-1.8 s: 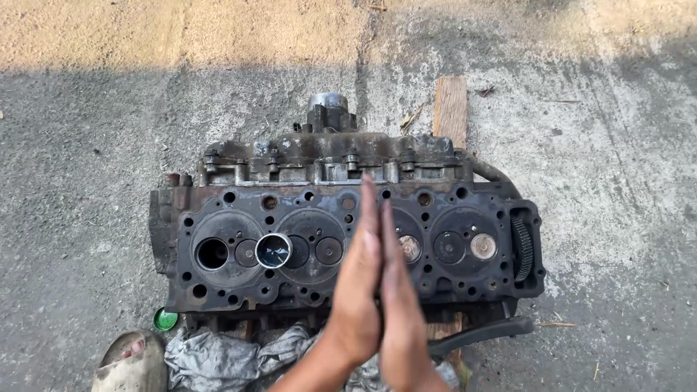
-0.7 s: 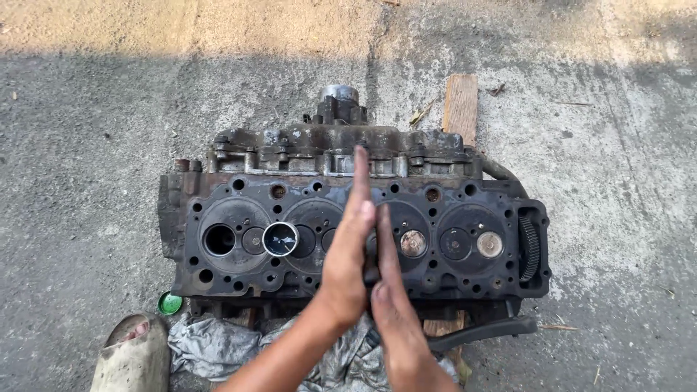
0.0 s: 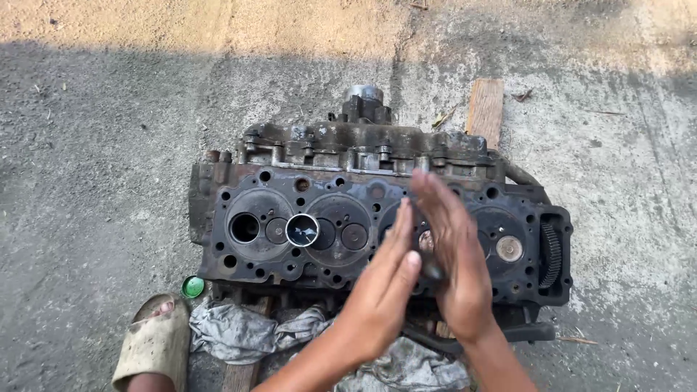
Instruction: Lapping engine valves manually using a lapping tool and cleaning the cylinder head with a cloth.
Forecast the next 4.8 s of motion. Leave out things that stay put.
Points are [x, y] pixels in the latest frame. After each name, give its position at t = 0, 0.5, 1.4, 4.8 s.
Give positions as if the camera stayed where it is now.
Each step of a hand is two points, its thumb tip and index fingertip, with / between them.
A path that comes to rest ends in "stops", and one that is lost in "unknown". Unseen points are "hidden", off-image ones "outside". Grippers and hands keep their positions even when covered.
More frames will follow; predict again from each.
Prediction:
black valve lapping stick: [428, 265] [417, 247] [422, 241] [427, 238]
dirty grey cloth: [300, 338] [306, 344] outside [75, 174]
left hand: [412, 260]/[407, 210] [350, 382]/[356, 341] outside [42, 173]/[36, 175]
right hand: [464, 231]/[423, 179] [399, 263]/[409, 243] [406, 268]/[430, 238] [610, 322]/[612, 289]

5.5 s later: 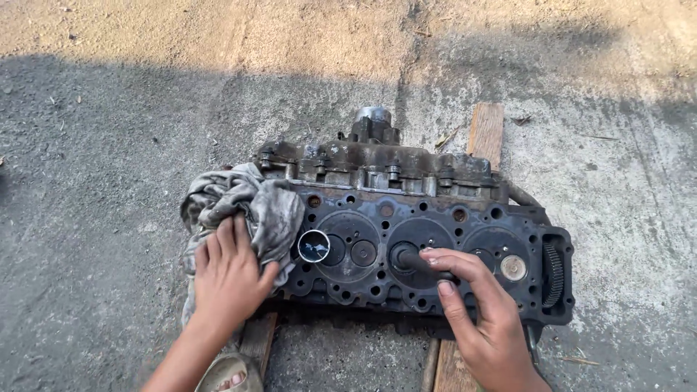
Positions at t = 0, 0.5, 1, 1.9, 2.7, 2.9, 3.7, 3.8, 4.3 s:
black valve lapping stick: [427, 268] [422, 272] [426, 272] [439, 269] [437, 278] [437, 279] [449, 270] [444, 266] [451, 264]
dirty grey cloth: [244, 223] [256, 240] stops
small round tin of grinding paste: [314, 246] [312, 250] [320, 202] [337, 204] stops
left hand: [269, 260]/[230, 222] [312, 271]/[301, 220] [315, 208]/[318, 194] [449, 262]/[445, 204] [433, 239]/[431, 195] [429, 229]/[436, 182] [443, 271]/[447, 221] [437, 270]/[443, 218] [452, 262]/[448, 196]
right hand: [441, 290]/[431, 269] [421, 290]/[409, 269] [426, 284]/[417, 259] [462, 225]/[465, 175] [455, 244]/[450, 196] [457, 243]/[450, 196] [486, 219]/[465, 178] [489, 215]/[459, 169] [472, 217]/[468, 170]

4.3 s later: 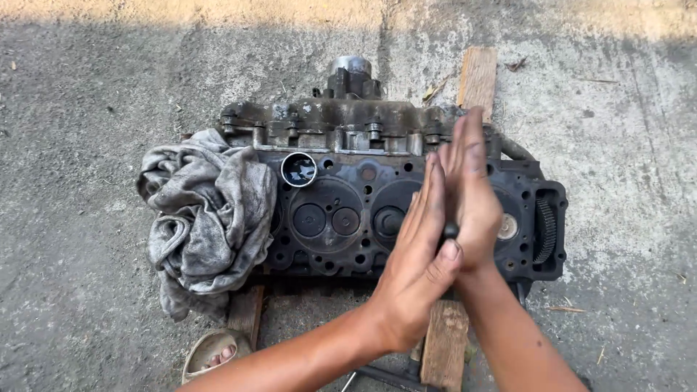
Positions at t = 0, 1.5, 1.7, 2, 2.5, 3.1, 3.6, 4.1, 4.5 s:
black valve lapping stick: [444, 231] [439, 244] [445, 227] [418, 236] [426, 236] [432, 250] [438, 266] [408, 265] [417, 264]
left hand: [447, 233]/[441, 155] [427, 237]/[434, 165] [406, 205]/[417, 144] [374, 234]/[384, 171] [365, 231]/[376, 194] [427, 215]/[420, 153] [451, 270]/[438, 182] [405, 194]/[397, 130] [414, 202]/[416, 133]
right hand: [469, 179]/[464, 124] [470, 208]/[451, 157] [450, 201]/[441, 148] [499, 240]/[452, 176] [416, 247]/[425, 225] [447, 227]/[438, 149] [464, 207]/[458, 145] [419, 274]/[411, 207] [421, 280]/[425, 212]

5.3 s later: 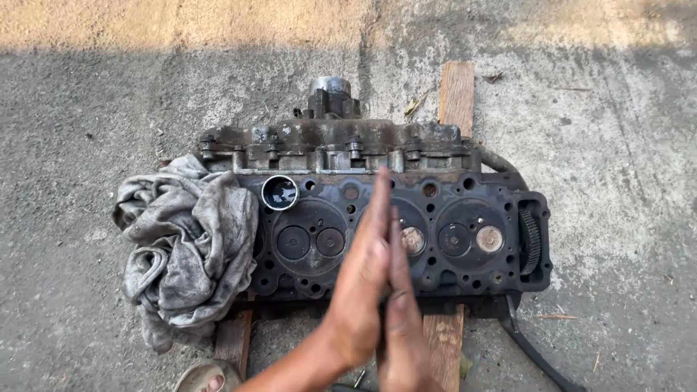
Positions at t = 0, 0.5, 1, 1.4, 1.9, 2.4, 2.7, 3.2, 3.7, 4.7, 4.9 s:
black valve lapping stick: [384, 292] [388, 283] [411, 262] [409, 261] [402, 259] [398, 269] [374, 255] hidden hidden [369, 255] [408, 248]
left hand: [379, 246]/[386, 175] [381, 214]/[375, 154] [424, 312]/[405, 226] [429, 336]/[403, 239] [357, 273]/[358, 222] [365, 270]/[372, 227] [394, 268]/[397, 191] [410, 276]/[385, 189] [370, 202]/[351, 138] [386, 261]/[397, 179] [391, 255]/[399, 175]
right hand: [396, 298]/[382, 227] [403, 275]/[397, 206] [442, 200]/[423, 148] [453, 192]/[448, 135] [382, 277]/[392, 248] [380, 275]/[383, 252] [435, 255]/[411, 185] [397, 281]/[392, 192] [387, 279]/[385, 209] [427, 237]/[416, 174] [441, 205]/[420, 152]

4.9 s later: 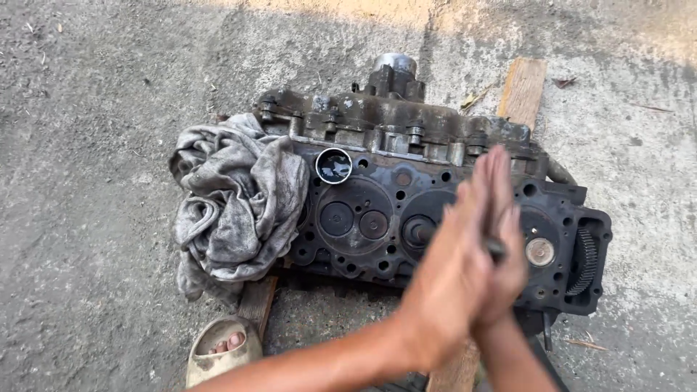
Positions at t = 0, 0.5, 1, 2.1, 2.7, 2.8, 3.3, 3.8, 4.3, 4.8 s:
black valve lapping stick: [479, 244] [476, 260] [449, 274] [544, 282] [487, 251] [489, 261] [474, 265] [465, 266] [441, 288] [468, 259]
left hand: [474, 247]/[481, 168] [475, 274]/[490, 201] [442, 219]/[458, 151] [368, 344]/[375, 315] [373, 351]/[381, 324] [375, 344]/[386, 324] [486, 283]/[482, 199] [469, 251]/[464, 165] [442, 241]/[450, 170] [473, 282]/[477, 210]
right hand: [518, 207]/[499, 148] [523, 222]/[503, 158] [461, 282]/[450, 221] [451, 249]/[461, 250] [427, 239]/[435, 245] [420, 243]/[432, 236] [511, 221]/[483, 154] [488, 235]/[489, 168] [507, 217]/[499, 155] [507, 210]/[487, 151]

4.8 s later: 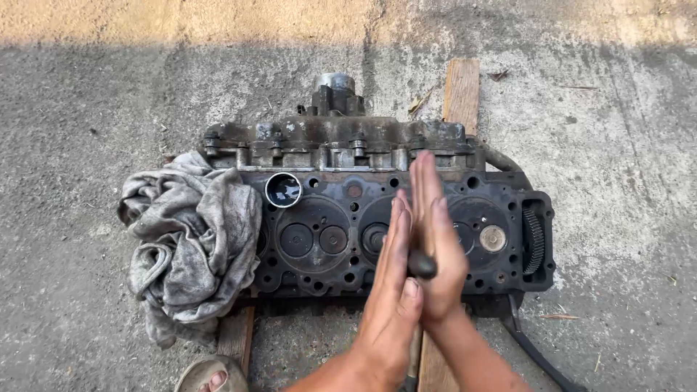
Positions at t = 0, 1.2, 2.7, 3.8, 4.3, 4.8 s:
black valve lapping stick: [412, 259] [415, 265] [417, 270] [394, 275] [399, 259] [411, 279]
left hand: [412, 281]/[412, 211] [405, 272]/[411, 210] [408, 297]/[413, 233] [378, 198]/[374, 125] [410, 268]/[411, 195] [401, 277]/[414, 208]
right hand: [439, 207]/[419, 154] [444, 222]/[433, 163] [445, 228]/[428, 171] [401, 284]/[400, 207] [427, 240]/[423, 174] [438, 237]/[429, 170]

